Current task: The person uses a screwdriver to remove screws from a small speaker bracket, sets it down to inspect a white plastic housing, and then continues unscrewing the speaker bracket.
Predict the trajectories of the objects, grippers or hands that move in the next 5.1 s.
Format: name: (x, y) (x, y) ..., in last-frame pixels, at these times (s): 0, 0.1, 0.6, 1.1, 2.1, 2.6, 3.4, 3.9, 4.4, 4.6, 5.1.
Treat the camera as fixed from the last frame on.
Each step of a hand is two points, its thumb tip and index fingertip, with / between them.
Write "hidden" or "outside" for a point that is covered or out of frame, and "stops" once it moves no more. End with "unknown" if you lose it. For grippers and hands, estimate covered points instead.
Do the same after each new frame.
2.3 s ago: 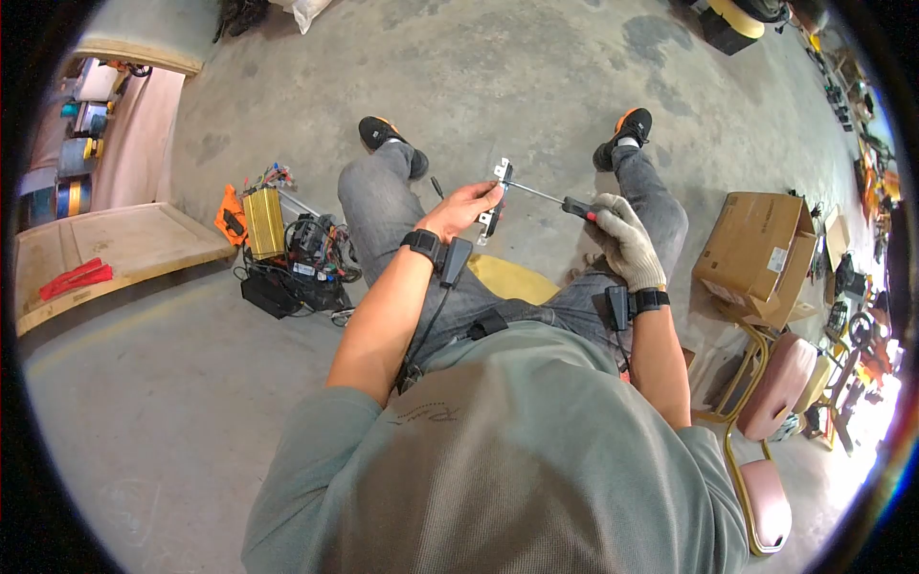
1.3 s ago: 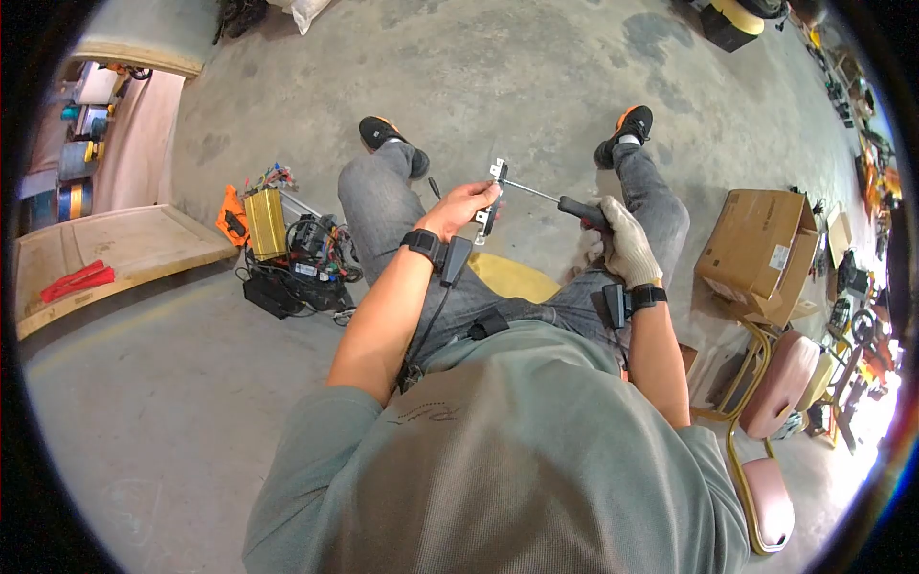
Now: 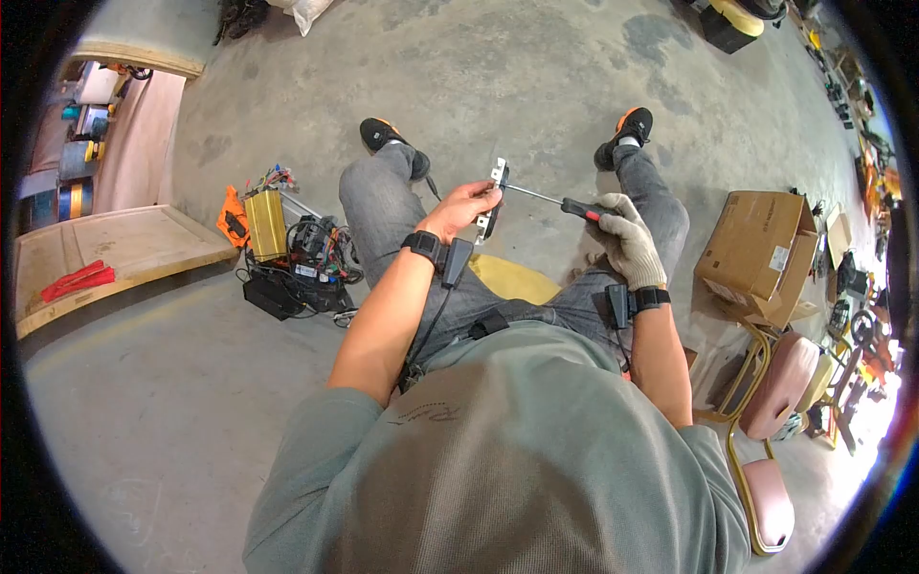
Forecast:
screwdriver with black and red handle: (569, 205) (569, 205) (565, 207) (566, 206) (567, 209) (566, 210) (573, 200) (563, 215) (560, 217) stops
left hand: (500, 191)/(503, 189) (500, 192)/(503, 189) (500, 191)/(501, 187) (500, 192)/(501, 187) (486, 181)/(493, 173) (488, 191)/(499, 180) (469, 172)/(491, 173) (488, 179)/(500, 180) (495, 183)/(497, 183) (496, 185)/(496, 183) (499, 193)/(497, 188)
right hand: (611, 202)/(603, 196) (614, 203)/(601, 197) (597, 216)/(589, 209) (605, 209)/(595, 203) (603, 210)/(595, 204) (603, 211)/(594, 205) (605, 208)/(598, 198) (597, 216)/(590, 208) (592, 216)/(587, 209) (593, 214)/(586, 213) (596, 214)/(587, 219)

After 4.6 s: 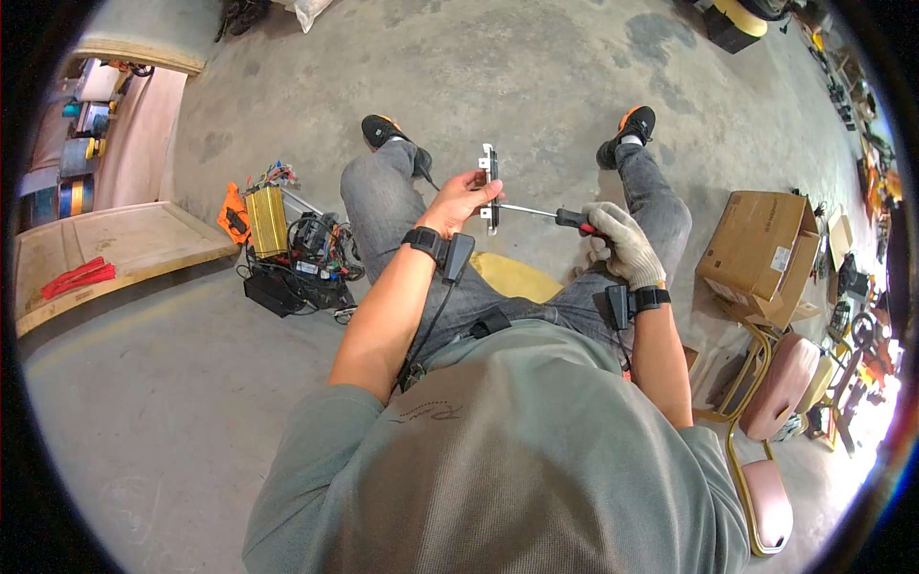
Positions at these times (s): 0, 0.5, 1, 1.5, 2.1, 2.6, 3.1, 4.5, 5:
left hand: (498, 182)/(498, 181) (501, 191)/(499, 185) (493, 183)/(495, 185) (493, 177)/(494, 191) (480, 164)/(482, 188) (489, 169)/(487, 188) (493, 175)/(491, 190) stops
right hand: (595, 213)/(588, 211) (598, 212)/(589, 217) (595, 221)/(589, 213) (599, 212)/(586, 213) (599, 220)/(584, 232) (591, 210)/(577, 215) (598, 205)/(586, 204) (589, 215)/(580, 215) (596, 203)/(585, 200)

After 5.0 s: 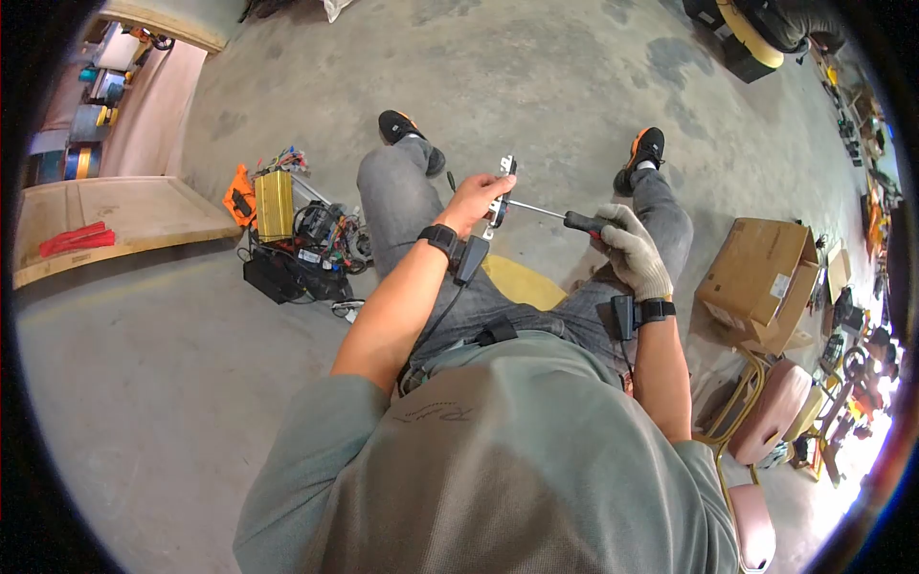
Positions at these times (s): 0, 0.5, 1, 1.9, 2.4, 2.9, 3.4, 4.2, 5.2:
black oval speaker unit with white bracket and cable: (501, 197) (501, 195) (501, 197) (501, 195) (501, 195) (503, 196) (504, 197) (535, 223) (564, 204)
screwdriver with black and red handle: (570, 220) (570, 220) (567, 224) (568, 222) (570, 221) (572, 221) (599, 197) (578, 192) (610, 213)
left hand: (513, 178)/(507, 194) (513, 179)/(506, 193) (513, 180)/(507, 194) (513, 178)/(507, 193) (513, 179)/(507, 192) (514, 180)/(509, 191) (514, 178)/(509, 195) (535, 238)/(542, 219) (555, 200)/(557, 177)
right hand: (612, 213)/(601, 209) (618, 210)/(604, 210) (598, 238)/(591, 232) (605, 225)/(596, 223) (609, 221)/(599, 218) (607, 227)/(600, 215) (611, 227)/(600, 210) (562, 200)/(559, 201) (592, 212)/(587, 210)

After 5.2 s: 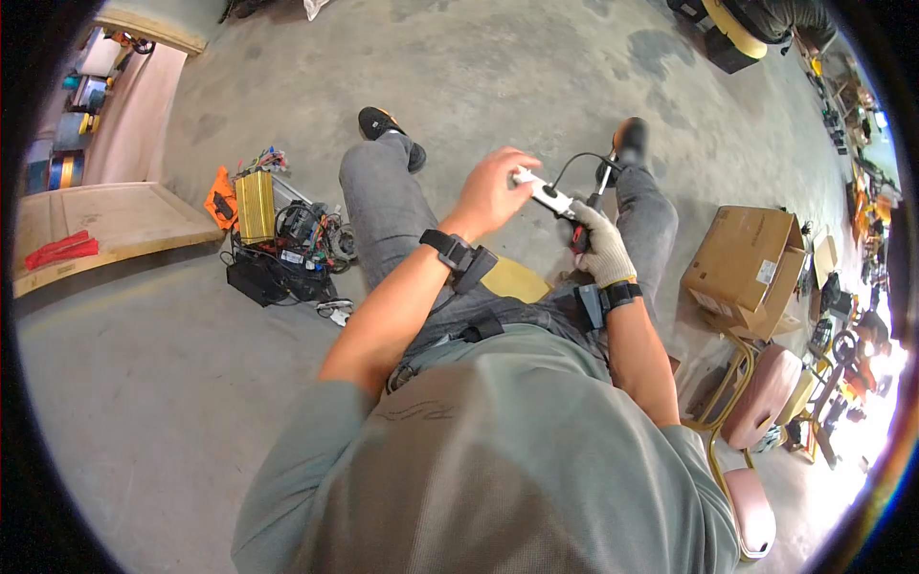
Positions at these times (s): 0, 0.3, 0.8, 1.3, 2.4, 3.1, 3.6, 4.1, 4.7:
black oval speaker unit with white bracket and cable: (547, 195) (551, 180) (552, 177) (550, 176) (550, 173) (547, 180) (543, 221) (503, 170) (492, 160)
screwdriver with black and red handle: (593, 204) (593, 201) (593, 200) (592, 199) (594, 204) (596, 204) (585, 192) (570, 186) (570, 196)
left hand: (537, 192)/(539, 169) (532, 188)/(526, 179) (539, 180)/(535, 176) (539, 179)/(534, 178) (534, 173)/(532, 168) (530, 178)/(525, 171) (523, 229)/(517, 217) (497, 181)/(496, 186) (488, 176)/(488, 178)
right hand: (575, 203)/(570, 201) (581, 198)/(576, 192) (581, 197)/(573, 189) (580, 197)/(572, 190) (577, 202)/(573, 184) (579, 201)/(569, 187) (576, 198)/(566, 204) (582, 203)/(578, 190) (607, 199)/(601, 194)

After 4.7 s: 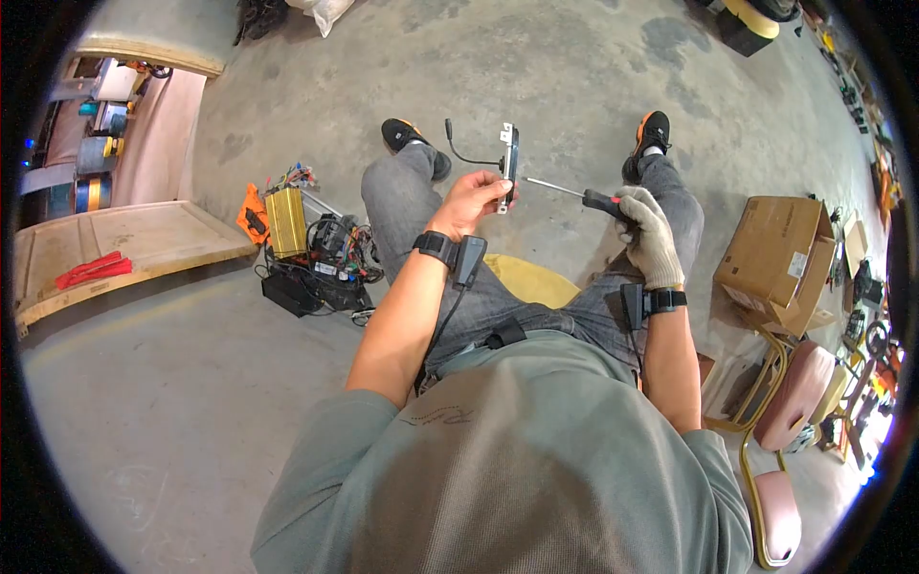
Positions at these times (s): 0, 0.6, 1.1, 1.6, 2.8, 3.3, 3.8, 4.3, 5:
black oval speaker unit with white bracket and cable: (510, 166) (514, 167) (514, 167) (515, 167) (515, 168) (541, 210) (565, 176) (534, 181) (529, 185)
screwdriver with black and red handle: (589, 198) (584, 200) (586, 201) (584, 200) (582, 203) (625, 176) (616, 185) (580, 194) (552, 201)
left hand: (506, 183)/(507, 185) (510, 185)/(509, 187) (512, 185)/(507, 187) (512, 186)/(505, 189) (509, 181)/(508, 182) (523, 196)/(539, 214) (500, 161)/(530, 162) (522, 183)/(526, 164) (528, 192)/(520, 166)
right hand: (627, 199)/(620, 194) (622, 200)/(615, 195) (623, 199)/(616, 197) (625, 204)/(613, 197) (619, 208)/(611, 198) (596, 194)/(594, 181) (593, 190)/(586, 179) (564, 197)/(553, 198) (530, 225)/(543, 201)

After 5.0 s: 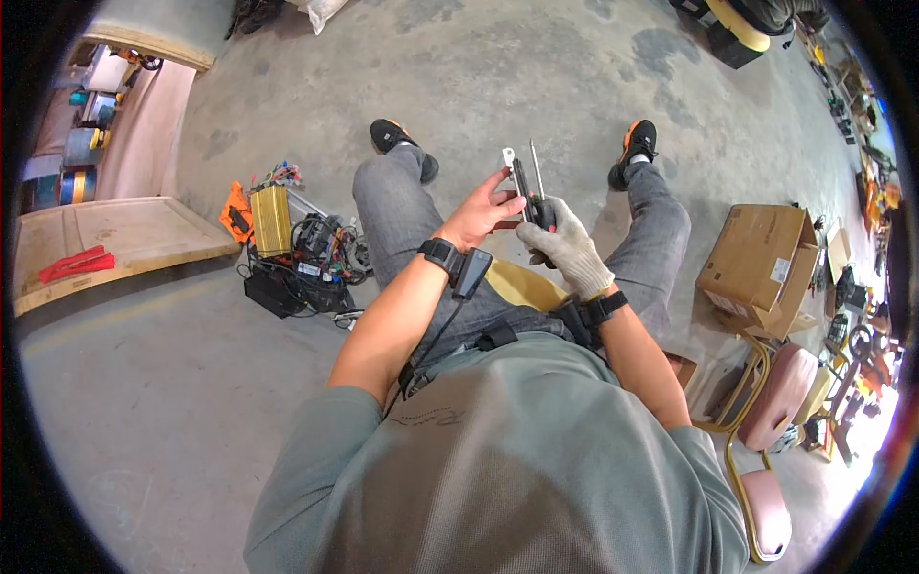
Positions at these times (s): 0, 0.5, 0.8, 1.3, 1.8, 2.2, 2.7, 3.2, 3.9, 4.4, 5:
black oval speaker unit with white bracket and cable: (521, 189) (523, 194) (526, 193) (524, 195) (523, 196) (508, 197) (508, 199) (510, 202) (511, 206) (511, 210) (511, 213)
screwdriver with black and red handle: (544, 205) (548, 208) (552, 207) (549, 209) (552, 209) (572, 203) (600, 219) (610, 213) stops
left hand: (521, 196)/(512, 170) (519, 200)/(514, 173) (524, 206)/(517, 173) (518, 194)/(522, 169) (516, 188)/(522, 165) (482, 186)/(512, 156) (484, 194)/(510, 159) (490, 197)/(514, 163) (493, 201)/(516, 167) (494, 206)/(517, 173) (498, 207)/(518, 176)
right hand: (523, 228)/(535, 206) (528, 230)/(537, 214) (531, 227)/(540, 216) (527, 234)/(540, 214) (528, 235)/(543, 218) (573, 225)/(571, 200) (622, 256)/(622, 216) (650, 221)/(640, 219) (648, 215)/(639, 219) (639, 227)/(646, 214) (640, 230)/(647, 208)

